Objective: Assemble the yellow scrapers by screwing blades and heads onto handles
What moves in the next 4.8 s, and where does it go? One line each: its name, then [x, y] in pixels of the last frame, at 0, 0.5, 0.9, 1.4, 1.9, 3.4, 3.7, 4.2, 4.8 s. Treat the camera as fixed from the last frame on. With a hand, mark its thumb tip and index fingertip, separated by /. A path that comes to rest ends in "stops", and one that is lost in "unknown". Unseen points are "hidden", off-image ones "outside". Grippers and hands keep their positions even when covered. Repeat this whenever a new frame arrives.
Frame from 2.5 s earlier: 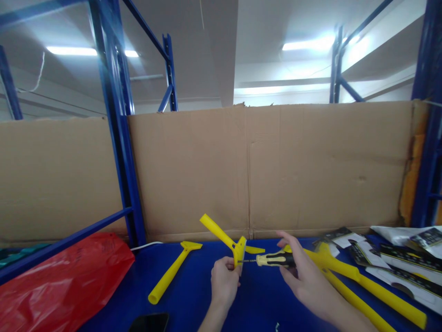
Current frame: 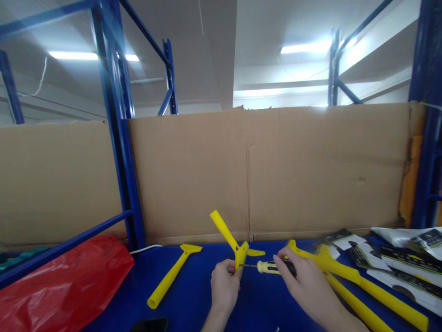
yellow scraper with blade: [231, 240] [229, 240] [228, 240] [229, 240] [225, 239] [231, 238] [226, 236] [226, 235] [214, 232]
left hand: [238, 269]/[242, 268] [237, 269]/[240, 267] [235, 268]/[239, 266] [236, 268]/[238, 266] [237, 264]/[240, 262] [238, 268]/[240, 267] [238, 261]/[239, 262] [235, 261]/[238, 261] [229, 252]/[230, 253]
right hand: [276, 256]/[276, 262] [278, 260]/[274, 257] [281, 267]/[272, 246] [279, 257]/[273, 261] unknown

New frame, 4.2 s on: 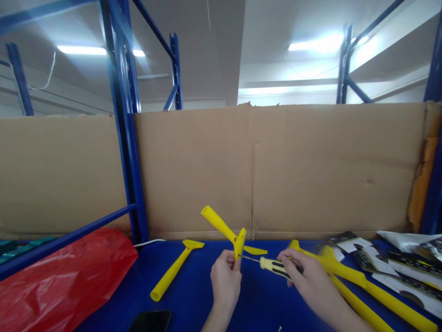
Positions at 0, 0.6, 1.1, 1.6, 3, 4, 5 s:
yellow scraper with blade: [228, 232] [216, 229] [238, 229] [273, 256] [273, 270] [268, 277] [268, 275]
cream and black screwdriver: [274, 267] [275, 274] [277, 281] hidden [276, 260] stops
left hand: [236, 258]/[240, 259] [231, 249]/[232, 250] [240, 254]/[243, 255] [236, 258]/[243, 258] outside [244, 259]/[249, 262] [248, 257]/[249, 257]
right hand: [282, 255]/[277, 264] [282, 279]/[277, 280] [287, 286]/[280, 284] unknown

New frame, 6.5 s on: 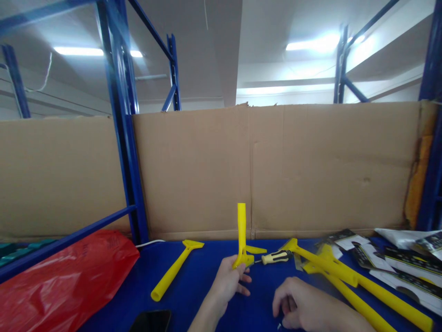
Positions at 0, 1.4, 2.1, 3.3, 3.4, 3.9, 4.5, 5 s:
yellow scraper with blade: [242, 240] [261, 251] [253, 245] [233, 240] stops
cream and black screwdriver: [274, 257] [274, 257] [274, 257] [284, 251] [281, 253] [278, 256] [277, 257] [274, 260]
left hand: [247, 260]/[245, 257] [269, 278]/[272, 276] [263, 271]/[262, 268] [243, 261]/[246, 258] stops
right hand: [290, 324]/[274, 320] [272, 272]/[272, 280] [282, 260]/[273, 251] [288, 248]/[288, 244] [287, 249]/[287, 247] [282, 252]/[282, 255] [282, 253]/[282, 256] [283, 262]/[276, 259]

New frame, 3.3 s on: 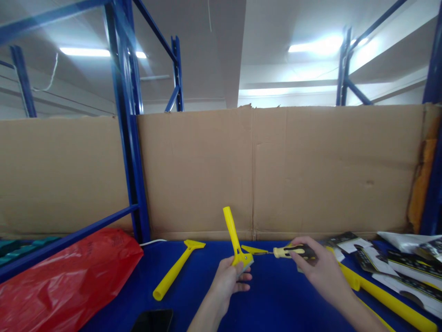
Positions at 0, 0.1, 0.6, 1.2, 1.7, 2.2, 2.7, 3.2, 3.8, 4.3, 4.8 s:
cream and black screwdriver: [286, 253] [284, 255] [280, 257] [279, 258] stops
right hand: [291, 250]/[290, 246] [289, 251]/[289, 248] [285, 254]/[284, 256] [285, 255]/[284, 257] [286, 264]/[279, 260] [285, 260]/[280, 242] [287, 258]/[282, 240] [289, 261]/[282, 239] [287, 258]/[280, 240] [288, 261]/[280, 242] [286, 257]/[280, 240]

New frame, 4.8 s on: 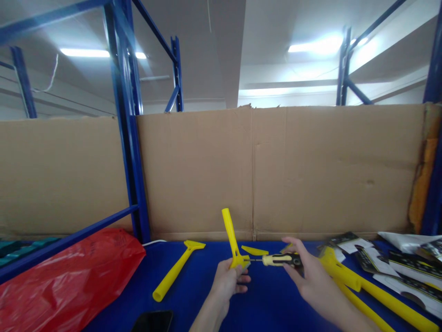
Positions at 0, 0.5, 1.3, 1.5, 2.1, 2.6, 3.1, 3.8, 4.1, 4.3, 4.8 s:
right hand: [286, 258]/[280, 240] [285, 255]/[278, 247] [287, 259]/[281, 236] [287, 252]/[281, 242] [286, 257]/[279, 241] [287, 260]/[280, 241] [286, 259]/[279, 241] [288, 263]/[279, 246] [287, 253]/[281, 254] [284, 259]/[279, 242] [286, 258]/[280, 261]

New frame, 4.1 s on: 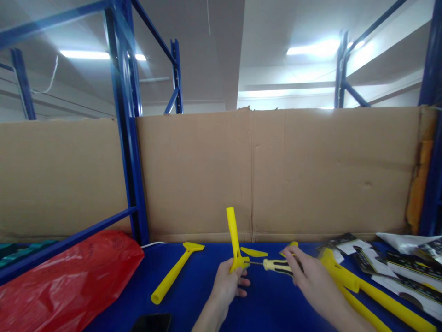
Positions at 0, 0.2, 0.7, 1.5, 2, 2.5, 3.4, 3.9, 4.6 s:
yellow scraper with blade: [235, 242] [232, 242] [235, 241] [231, 241] [236, 241] [235, 233] [239, 229] [257, 256] [305, 253]
cream and black screwdriver: [277, 266] [275, 263] [277, 265] [273, 266] [275, 267] [274, 263] [266, 290] stops
left hand: [241, 267]/[245, 262] [241, 267]/[244, 261] [242, 265]/[245, 261] [237, 264]/[242, 259] [238, 265]/[242, 259] [237, 255]/[239, 250] [241, 247]/[238, 252] [239, 239]/[242, 253] [213, 257]/[212, 252]
right hand: [285, 254]/[280, 255] [283, 260]/[278, 243] [284, 259]/[279, 263] [282, 267]/[273, 253] [284, 267]/[278, 266] [282, 258]/[278, 258] [282, 299]/[263, 275] [274, 273]/[263, 254] [317, 262]/[300, 244]

